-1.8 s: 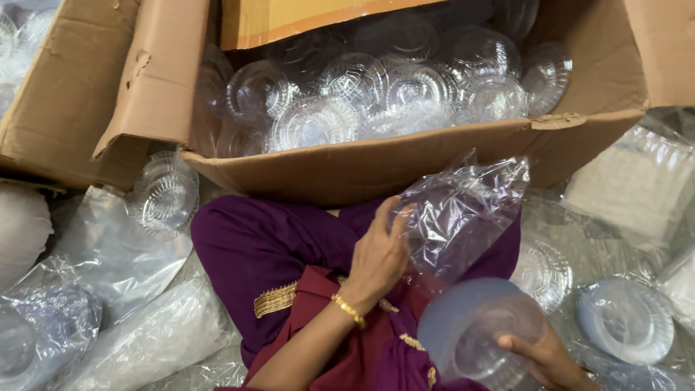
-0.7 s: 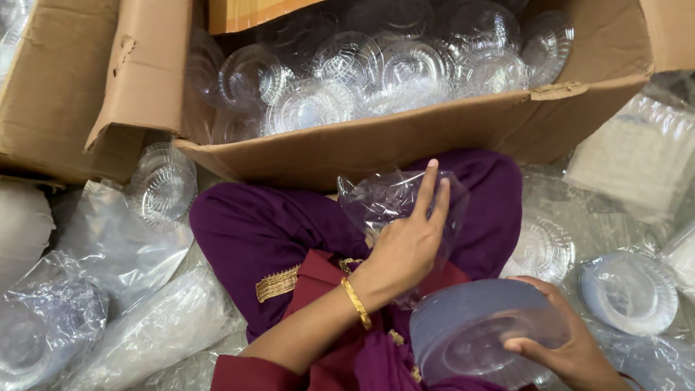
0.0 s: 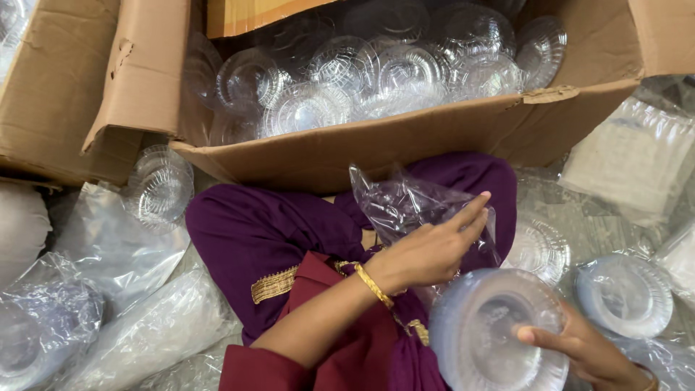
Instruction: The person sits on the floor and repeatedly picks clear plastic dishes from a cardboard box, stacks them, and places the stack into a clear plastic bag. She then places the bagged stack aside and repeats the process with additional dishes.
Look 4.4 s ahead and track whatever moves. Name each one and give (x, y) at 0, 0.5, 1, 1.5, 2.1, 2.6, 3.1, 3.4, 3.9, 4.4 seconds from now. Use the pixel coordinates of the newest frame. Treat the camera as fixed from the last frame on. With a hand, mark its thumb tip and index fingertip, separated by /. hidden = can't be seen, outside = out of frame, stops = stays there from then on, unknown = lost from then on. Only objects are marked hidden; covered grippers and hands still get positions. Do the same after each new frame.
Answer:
stack of clear plastic plates: (500, 331) (481, 307) (468, 281) (451, 276) (450, 281) (441, 278) (440, 265) (427, 275) (418, 275) (420, 260)
clear plastic bag: (418, 215) (383, 225) (346, 222) (361, 221) (364, 222) (348, 218) (340, 195) (281, 206) (335, 192) (319, 210)
left hand: (450, 252)/(486, 205) (410, 283)/(456, 230) (396, 288)/(434, 235) (426, 276)/(416, 227) (421, 284)/(418, 240) (379, 234)/(383, 205) (389, 253)/(424, 234) (354, 224)/(360, 178) (371, 256)/(419, 224) (361, 266)/(373, 247)
right hand: (519, 330)/(513, 285) (499, 306)/(502, 263) (484, 283)/(496, 248) (467, 289)/(493, 237) (471, 279)/(470, 242) (460, 275)/(453, 237) (452, 253)/(454, 210) (440, 265)/(439, 223) (423, 258)/(426, 201) (432, 245)/(431, 205)

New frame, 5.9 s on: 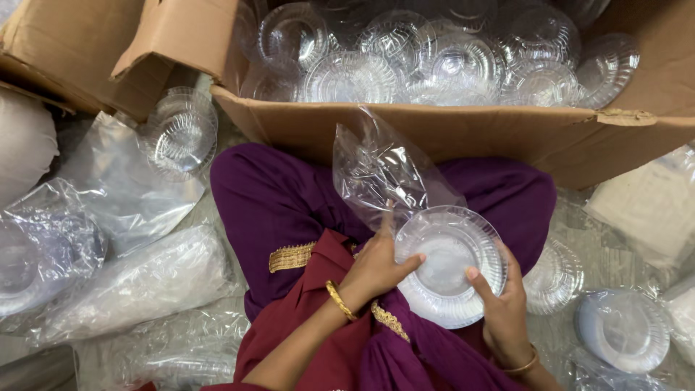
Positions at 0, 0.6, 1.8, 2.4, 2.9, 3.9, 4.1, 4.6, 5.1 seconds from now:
stack of clear plastic plates: (448, 266) (438, 274) (465, 301) (449, 292) (433, 285) (415, 239) (407, 218) (389, 215) (395, 215)
clear plastic bag: (389, 179) (404, 182) (473, 213) (458, 224) (433, 218) (408, 210) (425, 216) (408, 216) (408, 209)
left hand: (424, 262)/(388, 207) (410, 254)/(402, 226) (421, 294)/(416, 252) (392, 273)/(394, 261) (375, 270)/(374, 268) (359, 232)/(359, 235) (362, 214)/(362, 217) (342, 202)/(341, 198) (365, 199)/(371, 186)
right hand: (470, 271)/(489, 242) (481, 290)/(473, 276) (511, 307)/(486, 291) (499, 312)/(492, 300) (482, 291)/(481, 281) (476, 238)/(474, 236) (507, 226)/(506, 225) (491, 218)/(489, 214) (479, 215)/(479, 209)

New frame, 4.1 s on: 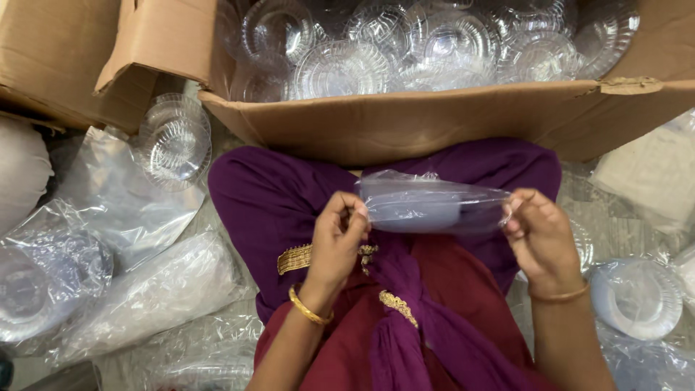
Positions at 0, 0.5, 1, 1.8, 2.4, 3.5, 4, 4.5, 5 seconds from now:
stack of clear plastic plates: (410, 206) (392, 205) (398, 205) (377, 196) (381, 185) (410, 210) (375, 199) (399, 221) (411, 251)
clear plastic bag: (429, 203) (412, 204) (412, 197) (399, 196) (376, 181) (414, 207) (390, 196) (413, 205) (419, 231)
left hand: (365, 206)/(365, 210) (344, 197)/(342, 192) (366, 192)/(372, 178) (391, 185)/(396, 173) (441, 198)/(449, 189) (418, 251)/(420, 210) (431, 234)/(444, 210) (370, 187)/(367, 159) (382, 207)/(393, 200)
right hand: (513, 205)/(512, 204) (496, 198)/(494, 195) (483, 196)/(483, 191) (398, 237)/(399, 197) (405, 233)/(428, 193) (396, 242)/(404, 234) (401, 270)/(407, 211) (454, 197)/(437, 177) (460, 194)/(425, 188)

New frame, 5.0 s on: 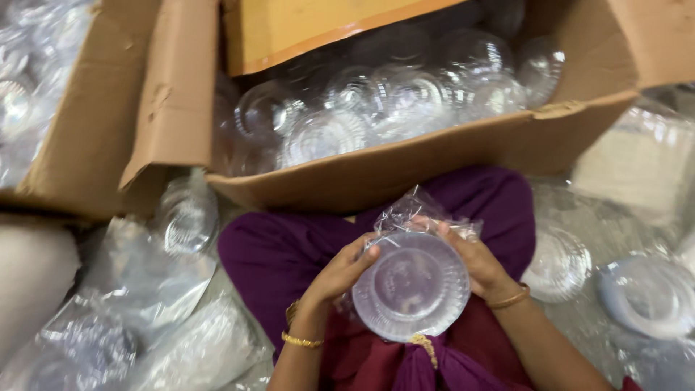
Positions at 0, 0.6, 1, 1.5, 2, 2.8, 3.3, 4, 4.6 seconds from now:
stack of clear plastic plates: (412, 285) (591, 268) (636, 275) (655, 302) (653, 298) hidden hidden hidden hidden
clear plastic bag: (416, 264) (586, 266) (633, 273) (651, 301) (649, 297) hidden hidden hidden hidden
clear plastic plate: hidden hidden hidden hidden hidden hidden hidden (313, 128) (284, 127)
clear plastic plate: hidden hidden hidden hidden hidden hidden hidden (309, 116) (278, 116)
left hand: (377, 247)/(388, 239) (430, 233)/(439, 225) (395, 246)/(405, 246) (392, 244)/(403, 245) (397, 245)/(408, 246) (427, 171)/(435, 154) (389, 165)/(375, 173) (295, 118)/(277, 103) (234, 142)/(222, 129)
right hand: (444, 224)/(414, 223) (694, 267)/(653, 254) outside outside/(694, 354) (665, 344)/(657, 357) (559, 182)/(572, 170) (389, 84)/(400, 81) (349, 74)/(345, 73) (371, 135)/(338, 92)

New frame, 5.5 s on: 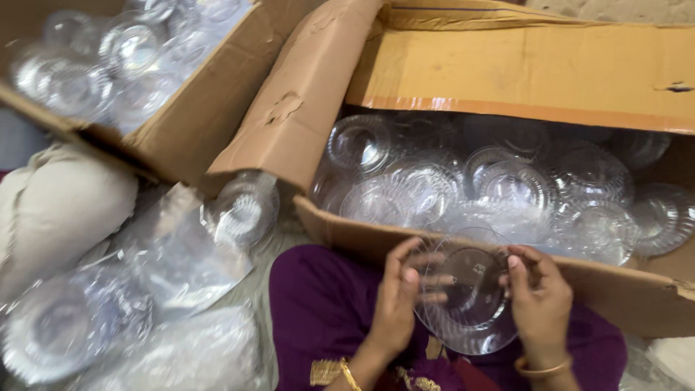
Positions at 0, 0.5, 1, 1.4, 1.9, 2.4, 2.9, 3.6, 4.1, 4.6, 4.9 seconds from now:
clear plastic plate: (465, 293) (413, 300) (322, 264) (323, 279) (333, 291) (333, 291) hidden hidden hidden hidden hidden
clear plastic plate: (469, 288) (515, 289) (490, 276) (490, 283) (444, 349) (417, 336) stops
clear plastic plate: hidden hidden (380, 210) (380, 210) (380, 210) (380, 210) (383, 216) (395, 184) (406, 330) (416, 340) hidden
clear plastic plate: hidden hidden hidden hidden hidden hidden (497, 229) (671, 221) (677, 275) (684, 334) (456, 349)
clear plastic plate: hidden hidden hidden hidden hidden hidden hidden (666, 215) (672, 268) (679, 327) (445, 338)
left hand: (410, 269)/(414, 238) (371, 295)/(366, 263) (298, 275)/(283, 239) (296, 271)/(292, 238) (416, 320)/(425, 289) (423, 321)/(447, 303) (381, 207)/(384, 191) (350, 190)/(365, 176) (371, 309)/(369, 289) (393, 310)/(388, 294) (400, 322)/(411, 298)
right hand: (512, 259)/(512, 246) (581, 293)/(583, 281) (548, 326)/(540, 286) (555, 335)/(543, 292) (502, 334)/(494, 310) (482, 228)/(479, 208) (487, 237)/(489, 221) (676, 266)/(685, 260) outside outside outside

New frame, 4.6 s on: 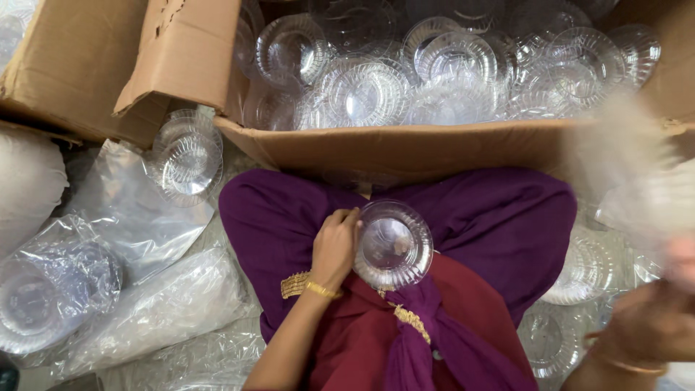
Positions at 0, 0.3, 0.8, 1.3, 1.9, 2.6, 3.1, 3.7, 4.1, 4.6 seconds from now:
clear plastic plate: (630, 174) (404, 233) (410, 244) (366, 230) (407, 244) (396, 239) stops
clear plastic plate: (628, 169) (405, 230) (404, 239) (368, 227) (336, 216) (392, 237) (366, 207) (400, 224) (406, 232) (398, 248)
left hand: (362, 220)/(356, 207) (358, 225)/(370, 202) (364, 228)/(364, 210) (316, 225)/(323, 207) (278, 216)/(293, 201) (363, 240)/(360, 206) (313, 210)/(332, 199) (355, 211)/(361, 187) (371, 226)/(374, 193) (361, 234)/(374, 210)
right hand: (643, 266)/(626, 263) (436, 284)/(424, 281) (462, 244)/(465, 221) (467, 232)/(469, 208) (476, 225)/(474, 210) (433, 318)/(419, 314) (392, 215)/(388, 207) (432, 277)/(425, 264) (445, 277)/(435, 268) (511, 71)/(505, 57)

